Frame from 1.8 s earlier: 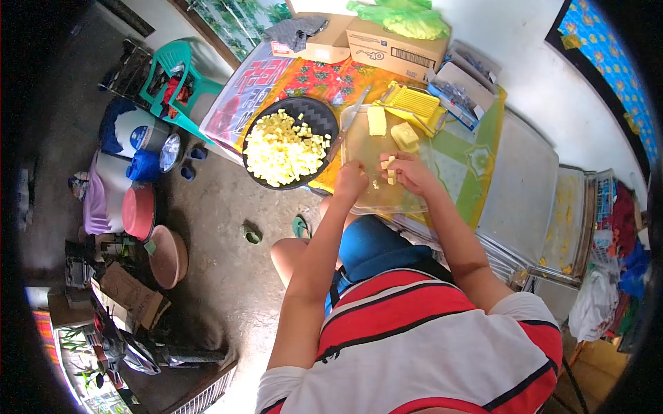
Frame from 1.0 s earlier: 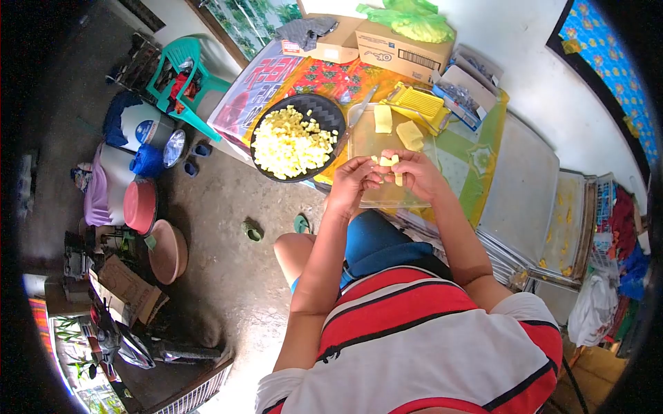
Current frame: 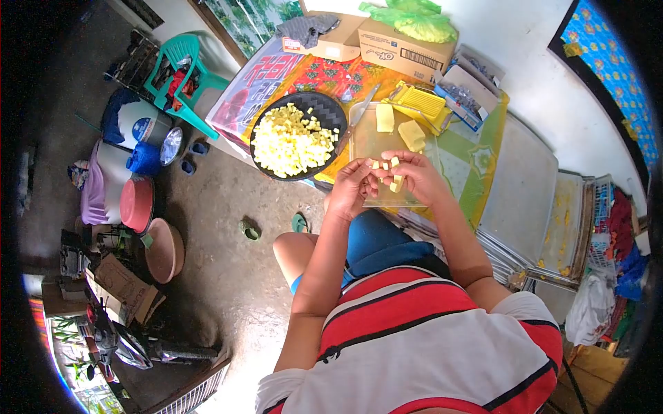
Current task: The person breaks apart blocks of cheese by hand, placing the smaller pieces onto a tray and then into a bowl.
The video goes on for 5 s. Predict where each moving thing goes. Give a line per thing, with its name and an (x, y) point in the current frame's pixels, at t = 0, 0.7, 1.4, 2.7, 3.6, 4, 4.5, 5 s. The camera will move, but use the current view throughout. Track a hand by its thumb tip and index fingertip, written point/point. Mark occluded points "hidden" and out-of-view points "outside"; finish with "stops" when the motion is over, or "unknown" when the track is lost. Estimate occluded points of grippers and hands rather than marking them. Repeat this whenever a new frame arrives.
handful of sliced yellow cheese pieces: (392, 171) (392, 173) (398, 178) (401, 173) (402, 178) (402, 202) (402, 202) (387, 186)
left hand: (368, 162)/(375, 163) (373, 164)/(376, 166) (359, 165)/(372, 162) (314, 126)/(309, 117) (351, 164)/(353, 159) (361, 178)/(359, 175) (363, 181)/(360, 173) (381, 185)/(379, 183)
right hand: (395, 168)/(384, 156) (387, 169)/(384, 161) (397, 161)/(389, 157) (405, 154)/(393, 150) (400, 160)/(391, 153) (388, 160)/(385, 164) (396, 190)/(404, 188) (386, 183)/(392, 186)

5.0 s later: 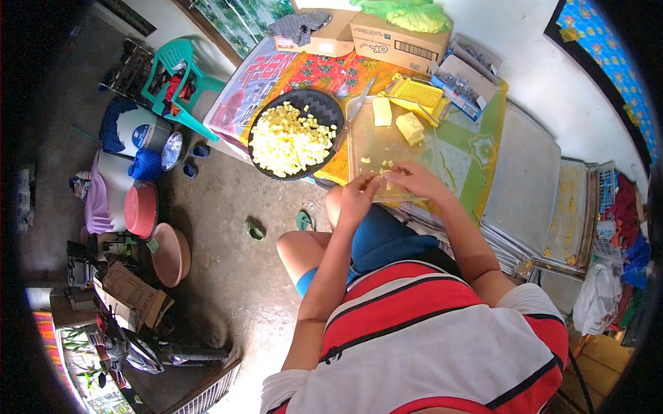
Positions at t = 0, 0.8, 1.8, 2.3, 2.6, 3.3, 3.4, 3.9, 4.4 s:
right hand: (386, 177)/(392, 180) (383, 168)/(382, 173) (389, 172)/(391, 165) stops

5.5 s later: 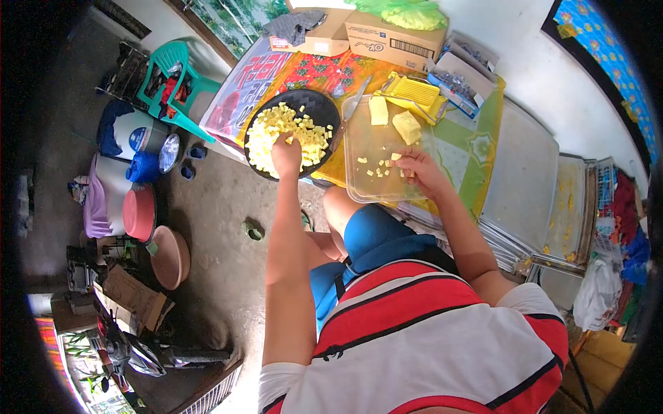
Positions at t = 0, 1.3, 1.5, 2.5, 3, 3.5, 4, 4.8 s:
handful of sliced yellow cheese pieces: (397, 158) (381, 166) (379, 168) (382, 167) (364, 154) (362, 154) (361, 154) (361, 163)
left hand: (296, 141)/(290, 134) (378, 172)/(378, 164) (379, 175)/(377, 165) (364, 171)/(370, 177) (307, 151)/(303, 150) (293, 158)/(290, 151) (344, 170)/(350, 170) (351, 163)/(357, 168)
right hand: (399, 162)/(398, 157) (385, 170)/(381, 164) (385, 170)/(381, 162) (391, 166)/(383, 158) (371, 153)/(366, 149) (320, 128)/(319, 125) (362, 154)/(358, 144) (368, 163)/(361, 153)

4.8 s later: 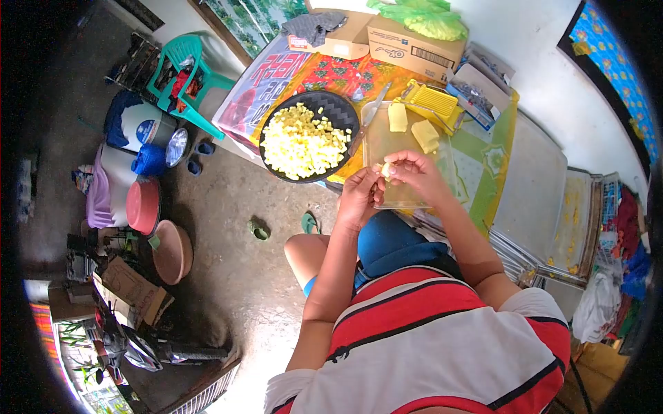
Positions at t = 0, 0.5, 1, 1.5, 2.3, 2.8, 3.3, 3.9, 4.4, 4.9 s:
left hand: (375, 169)/(380, 174) (382, 175)/(387, 171) (381, 175)/(387, 170) (380, 169)/(387, 172) (380, 169)/(388, 174) (387, 173)/(395, 176) (363, 165)/(368, 163) (302, 143)/(303, 144) (323, 182)/(357, 173) (315, 179)/(358, 158)
right hand: (392, 170)/(386, 160) (404, 161)/(398, 153) (409, 158)/(399, 153) (401, 166)/(396, 158) (411, 157)/(398, 153) (396, 173)/(390, 164) (401, 167)/(395, 161) (407, 171)/(403, 166) (393, 179)/(387, 172) (384, 189)/(376, 179)

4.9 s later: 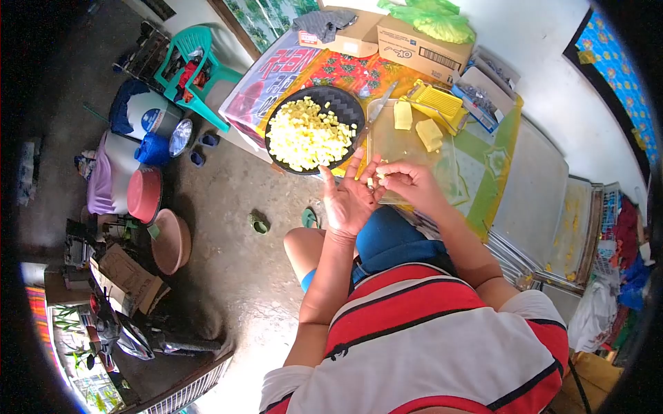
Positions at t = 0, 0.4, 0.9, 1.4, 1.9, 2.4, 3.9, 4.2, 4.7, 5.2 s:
left hand: (319, 167)/(363, 150) (325, 166)/(363, 149) (339, 165)/(370, 146) (381, 177)/(381, 174) (374, 177)/(375, 172) (380, 178)/(385, 172) (374, 183)/(388, 177) (375, 183)/(388, 179) (374, 184)/(384, 180) (325, 157)/(320, 152)
right hand: (387, 180)/(379, 171) (388, 173)/(382, 165) (383, 181)/(381, 169) (389, 179)/(386, 165) (392, 175)/(387, 165) (392, 172)/(388, 169) (391, 190)/(384, 177) (388, 190)/(382, 171) (390, 185)/(387, 171) (410, 165)/(406, 157)

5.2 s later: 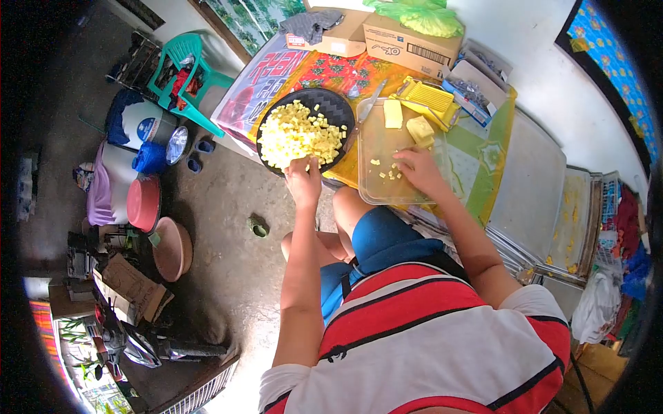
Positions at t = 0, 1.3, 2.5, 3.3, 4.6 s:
left hand: (315, 161)/(310, 156) (393, 181)/(390, 173) (314, 155)/(309, 142) (391, 180)/(394, 171) (368, 194)/(374, 195)
right hand: (401, 165)/(397, 157) (406, 172)/(403, 166) (402, 170)/(401, 156) (402, 173)/(396, 164) (343, 144)/(341, 140)

